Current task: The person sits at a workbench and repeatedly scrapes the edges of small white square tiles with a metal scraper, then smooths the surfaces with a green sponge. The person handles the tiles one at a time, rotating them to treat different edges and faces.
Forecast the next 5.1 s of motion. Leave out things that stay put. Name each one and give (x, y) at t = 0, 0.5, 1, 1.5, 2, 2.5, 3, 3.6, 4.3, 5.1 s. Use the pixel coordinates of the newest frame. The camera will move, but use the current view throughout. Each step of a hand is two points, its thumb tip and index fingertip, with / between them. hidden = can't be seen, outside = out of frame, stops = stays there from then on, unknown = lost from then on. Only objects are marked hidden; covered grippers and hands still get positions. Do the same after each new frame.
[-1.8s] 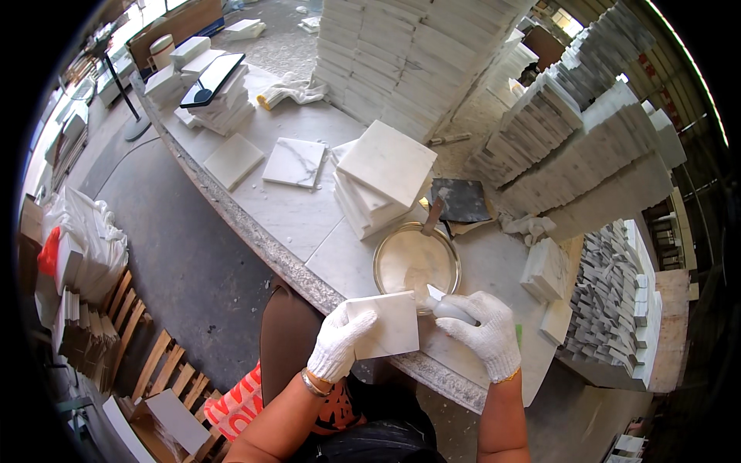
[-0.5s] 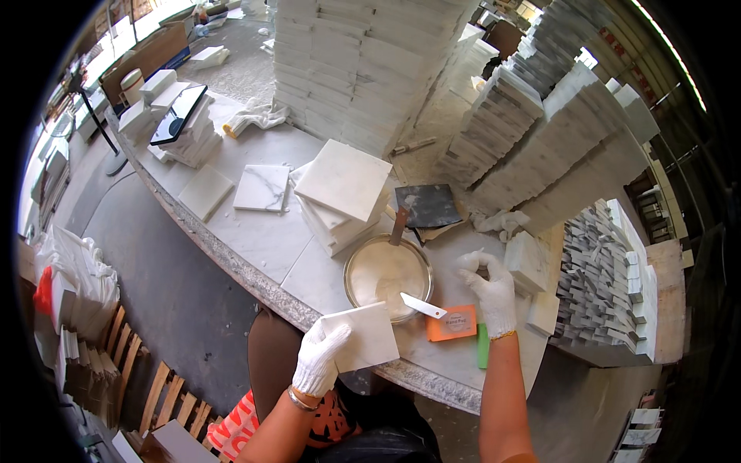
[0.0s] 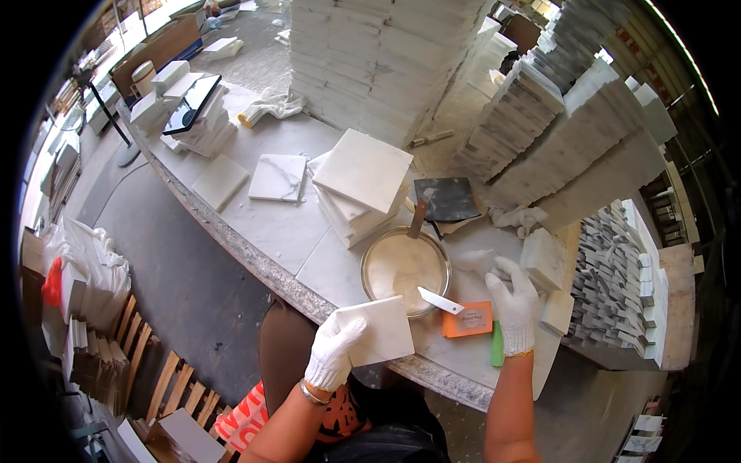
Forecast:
flat metal scraper blade: (440, 301) (436, 292) (428, 294) (430, 295) (425, 304) (442, 294) (436, 295) stops
small translucent glue bottle: (474, 260) (474, 260) (474, 260) (474, 260) (474, 260) (474, 260) (474, 260) (457, 308) (446, 309) (446, 307)
right hand: (489, 280)/(498, 261) (451, 300)/(450, 286) (447, 298)/(442, 290) (452, 304)/(449, 293) (447, 311)/(443, 301) (456, 296)/(454, 287) (470, 266)/(483, 248) (451, 326)/(452, 300) (438, 324)/(439, 303) (443, 321)/(443, 301)

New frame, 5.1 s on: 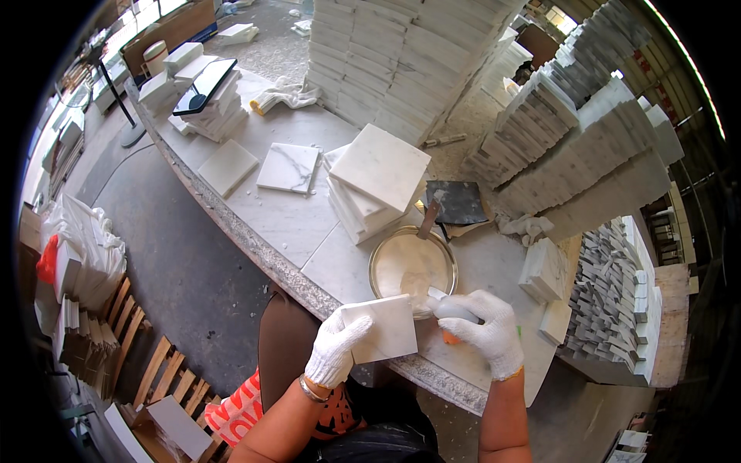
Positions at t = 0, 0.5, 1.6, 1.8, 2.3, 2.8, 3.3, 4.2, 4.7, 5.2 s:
white square marble tile: (381, 329) (380, 329) (389, 282) (380, 281) (363, 349) (438, 354) (458, 352) (459, 352) (449, 345) (450, 345)
flat metal scraper blade: (438, 294) (438, 294) (465, 303) (474, 307) (469, 342) (508, 383) (509, 381) (509, 388) (497, 373) (494, 372)
small translucent glue bottle: (453, 310) (495, 257) (473, 254) stops
left hand: (366, 320)/(369, 310) (364, 320)/(368, 309) (386, 296)/(379, 273) (377, 296)/(369, 274) (355, 339)/(358, 323) (450, 343)/(443, 327) (461, 363)/(475, 331) (451, 358)/(454, 335) (427, 370)/(455, 332) (429, 371)/(455, 333)
right hand: (447, 323)/(449, 304) (486, 269)/(491, 256) (443, 299)/(441, 284) (453, 305)/(455, 286) (448, 335)/(443, 331) (485, 384)/(488, 382) (480, 383)/(486, 371) (481, 394)/(490, 375) (475, 375)/(478, 361) (474, 379)/(477, 364)

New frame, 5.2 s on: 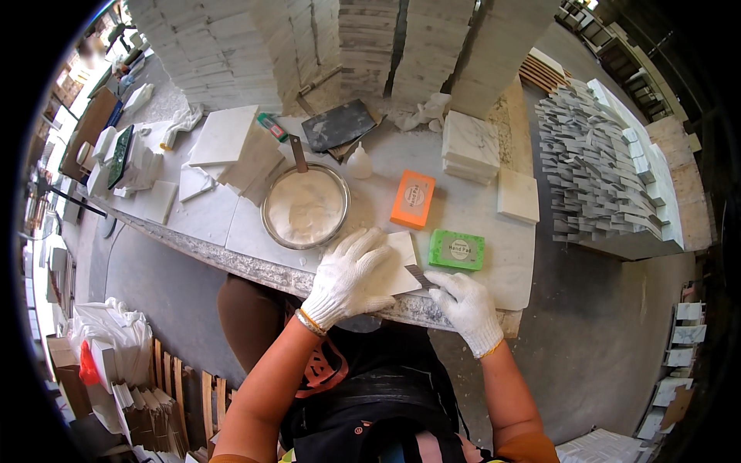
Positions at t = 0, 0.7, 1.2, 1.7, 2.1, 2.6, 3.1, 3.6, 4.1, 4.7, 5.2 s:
flat metal scraper blade: (419, 275) (416, 274) (415, 276) (419, 271) (413, 282) (418, 276) (417, 275) (397, 285) (450, 290) (429, 294) (429, 295)
right hand: (436, 293)/(432, 275) (424, 290)/(423, 271) (425, 294)/(424, 274) (433, 287)/(431, 271) (429, 297)/(424, 280) (431, 294)/(427, 275) (427, 291)/(423, 272) (412, 302)/(408, 282) (456, 309)/(461, 286) (434, 304)/(431, 289) (433, 305)/(432, 289)

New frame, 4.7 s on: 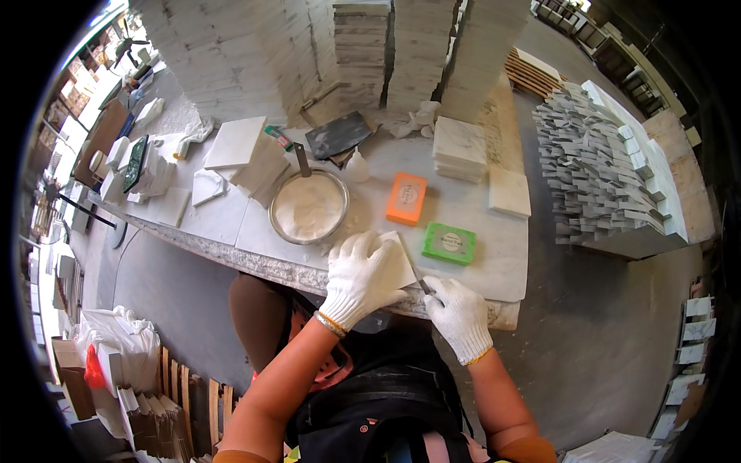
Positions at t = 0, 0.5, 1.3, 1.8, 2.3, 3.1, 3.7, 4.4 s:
white square marble tile: (389, 263) (389, 263) (391, 262) (391, 262) (390, 262) (387, 265) (377, 300) (387, 261)
flat metal scraper blade: (426, 287) (426, 288) (434, 283) (424, 282) (423, 285) (454, 275) (402, 290) (459, 266)
left hand: (397, 292)/(394, 246) (399, 291)/(393, 245) (399, 292)/(394, 245) (399, 292)/(393, 244) (400, 293)/(395, 245) (388, 280)/(391, 249) (360, 307)/(388, 292) (381, 272)/(384, 256)
right hand: (431, 296)/(428, 282) (430, 296)/(428, 281) (433, 292)/(435, 275) (430, 294)/(429, 276) (427, 295)/(424, 277) (455, 290)/(456, 285) (408, 305)/(407, 300) (458, 279)/(455, 274)

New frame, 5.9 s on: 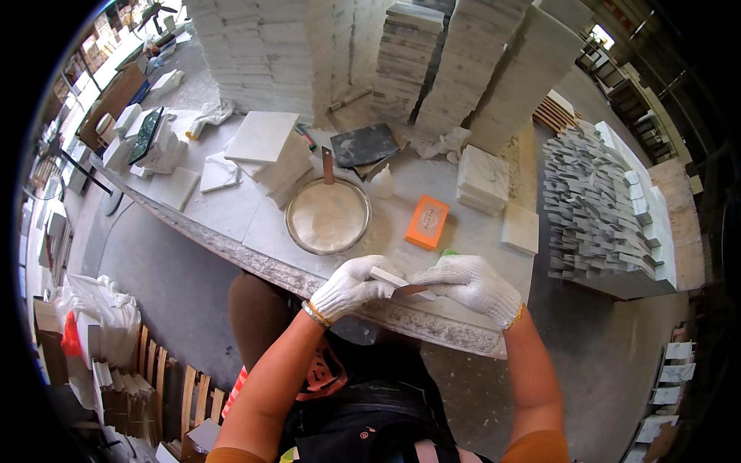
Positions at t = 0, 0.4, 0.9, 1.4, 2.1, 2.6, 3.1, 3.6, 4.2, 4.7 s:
flat metal scraper blade: (411, 289) (418, 291) (423, 283) (428, 282) (435, 278) (426, 284) (430, 284) (415, 283) (446, 283) (411, 287)
right hand: (433, 290)/(415, 279) (444, 297)/(428, 282) (442, 300)/(435, 280) (449, 297)/(439, 274) (448, 300)/(444, 275) (441, 306)/(438, 281) (439, 307)/(439, 282) (423, 306)/(425, 280) (465, 300)/(461, 281) (429, 303)/(426, 285)

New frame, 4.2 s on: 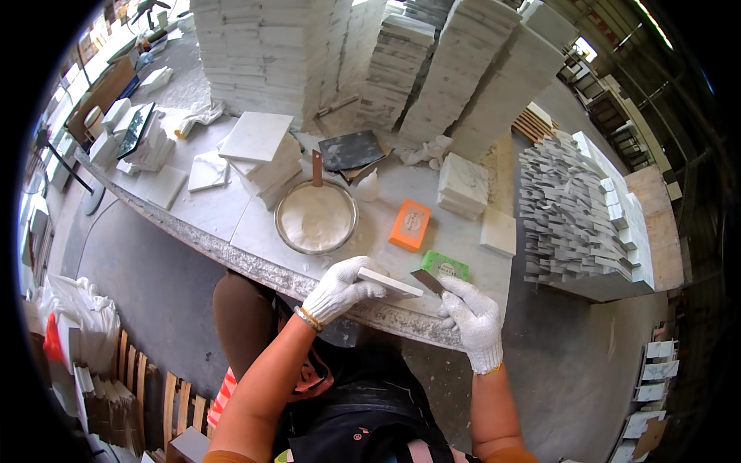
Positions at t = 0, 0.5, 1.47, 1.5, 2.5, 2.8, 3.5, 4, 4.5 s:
flat metal scraper blade: (428, 281) (395, 286) (431, 307) (429, 307) (414, 302) (411, 295) (421, 294) (410, 298) (406, 311)
left hand: (379, 291)/(382, 282) (379, 291)/(381, 281) (395, 284)/(393, 257) (395, 284)/(395, 257) (384, 318)/(383, 267) (383, 316)/(383, 268) (382, 315)/(382, 269) (385, 318)/(384, 266) (380, 338)/(387, 302)
right hand: (447, 297)/(443, 279) (412, 300)/(409, 283) (443, 320)/(444, 312) (442, 319)/(443, 312) (430, 316)/(425, 301) (423, 311)/(418, 293) (427, 309)/(426, 290) (414, 314)/(414, 295) (412, 326)/(411, 308)

